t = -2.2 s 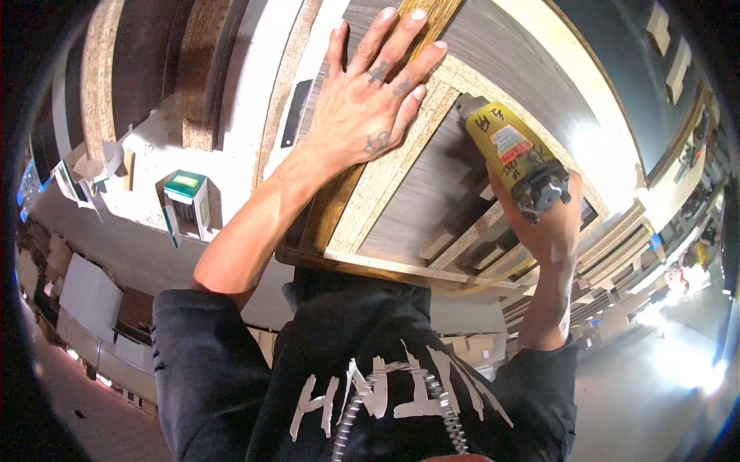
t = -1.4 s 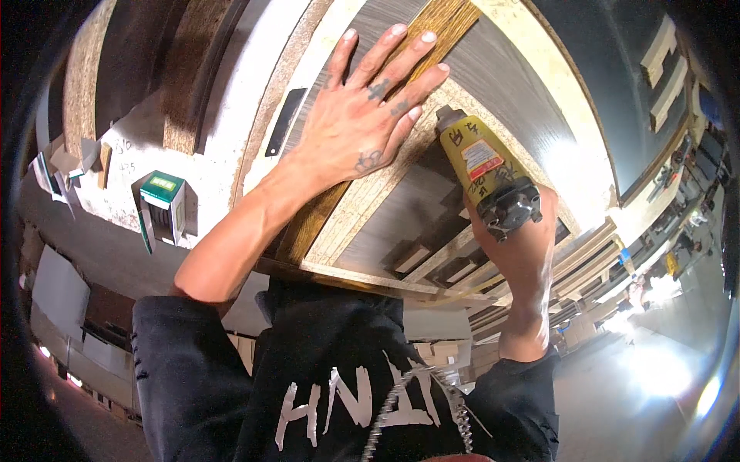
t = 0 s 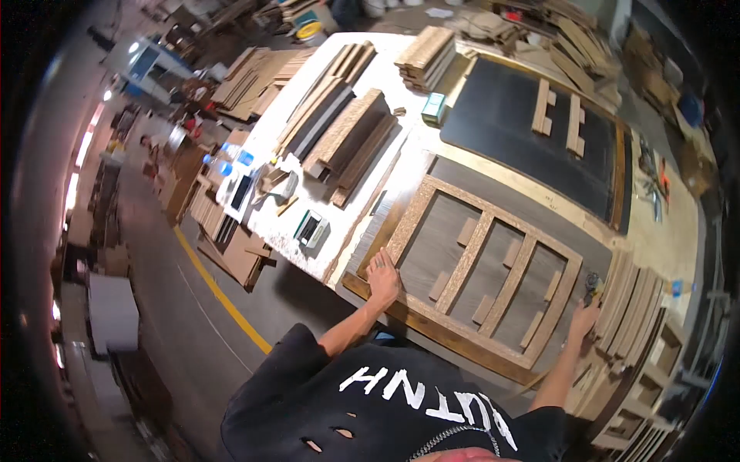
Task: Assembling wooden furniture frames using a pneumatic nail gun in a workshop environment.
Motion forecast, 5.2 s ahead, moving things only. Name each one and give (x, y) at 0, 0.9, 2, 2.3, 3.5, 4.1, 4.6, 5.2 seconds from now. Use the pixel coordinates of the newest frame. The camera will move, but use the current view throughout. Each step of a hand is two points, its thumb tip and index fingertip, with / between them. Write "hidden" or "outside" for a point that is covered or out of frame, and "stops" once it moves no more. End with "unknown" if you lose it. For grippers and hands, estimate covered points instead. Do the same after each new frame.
wooden frame with two crossbars: (486, 266) (482, 298) (643, 397) (642, 382) (644, 381) (641, 394) stops
left hand: (395, 270)/(380, 249) (358, 256)/(347, 245) (669, 315)/(677, 296) (653, 299)/(653, 274) (644, 314)/(639, 294) (525, 415)/(525, 409) (397, 458)/(398, 452) (394, 450)/(393, 444)
right hand: (577, 298)/(595, 292) (533, 357)/(553, 361) (604, 443)/(592, 449) (599, 425)/(595, 439) (607, 426)/(602, 441) unknown

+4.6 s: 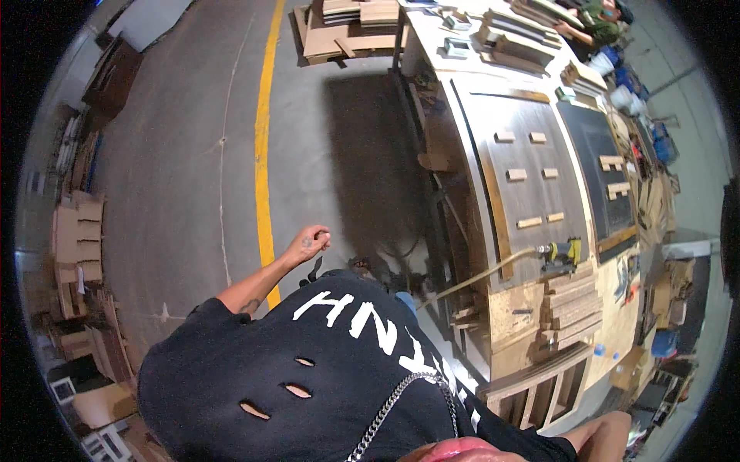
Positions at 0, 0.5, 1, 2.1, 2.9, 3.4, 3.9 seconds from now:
wooden frame with two crossbars: (541, 390) (541, 390) (541, 390) (537, 405) (526, 394) stops
left hand: (329, 235)/(331, 233) (337, 222)/(339, 219) (409, 254)/(410, 253) (486, 397)/(492, 380) (534, 362)/(533, 356) (507, 405)/(518, 400) (511, 403)/(512, 401)
right hand: outside outside outside (491, 438)/(496, 439) (544, 413)/(544, 415) (534, 395)/(545, 388) (534, 393)/(544, 389)

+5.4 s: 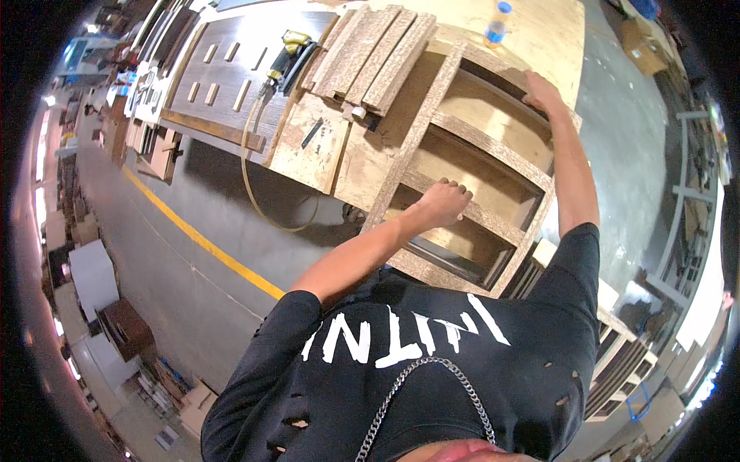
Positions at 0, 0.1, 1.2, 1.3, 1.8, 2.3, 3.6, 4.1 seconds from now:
wooden frame with two crossbars: (476, 173) (475, 171) (461, 173) (463, 172) (461, 174) (458, 174) (470, 179) (465, 174)
left hand: (456, 215)/(463, 197) (455, 212)/(463, 197) (437, 68)/(427, 66) (441, 68)/(431, 65) (435, 75)/(427, 76) (433, 78)/(424, 78) (378, 214)/(364, 216) (358, 216)/(358, 217)
right hand: (522, 95)/(525, 77) (525, 94)/(527, 76) (548, 138)/(554, 147) (552, 141)/(558, 147) (546, 142)/(552, 147) (544, 141)/(550, 148) (484, 277)/(486, 281) (476, 271)/(470, 273)

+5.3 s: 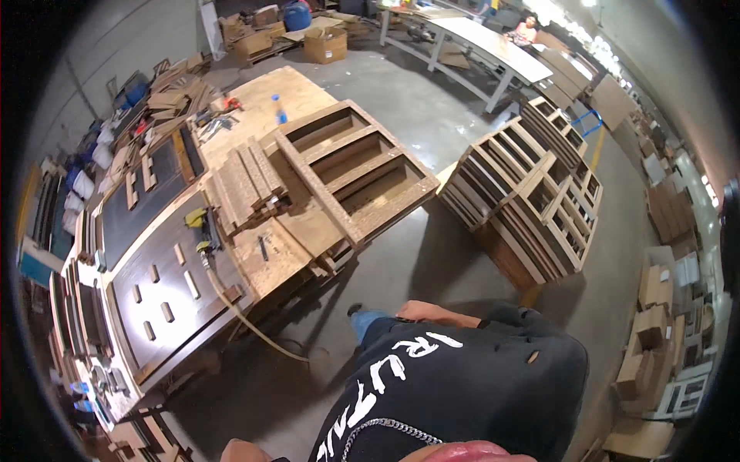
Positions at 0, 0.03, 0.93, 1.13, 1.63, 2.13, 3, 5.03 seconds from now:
right hand: (396, 317)/(403, 316) (396, 320)/(404, 319) (282, 412)/(290, 409) (286, 440)/(293, 436) (276, 460)/(284, 456) (195, 461)/(199, 458) (181, 444)/(189, 444) unknown

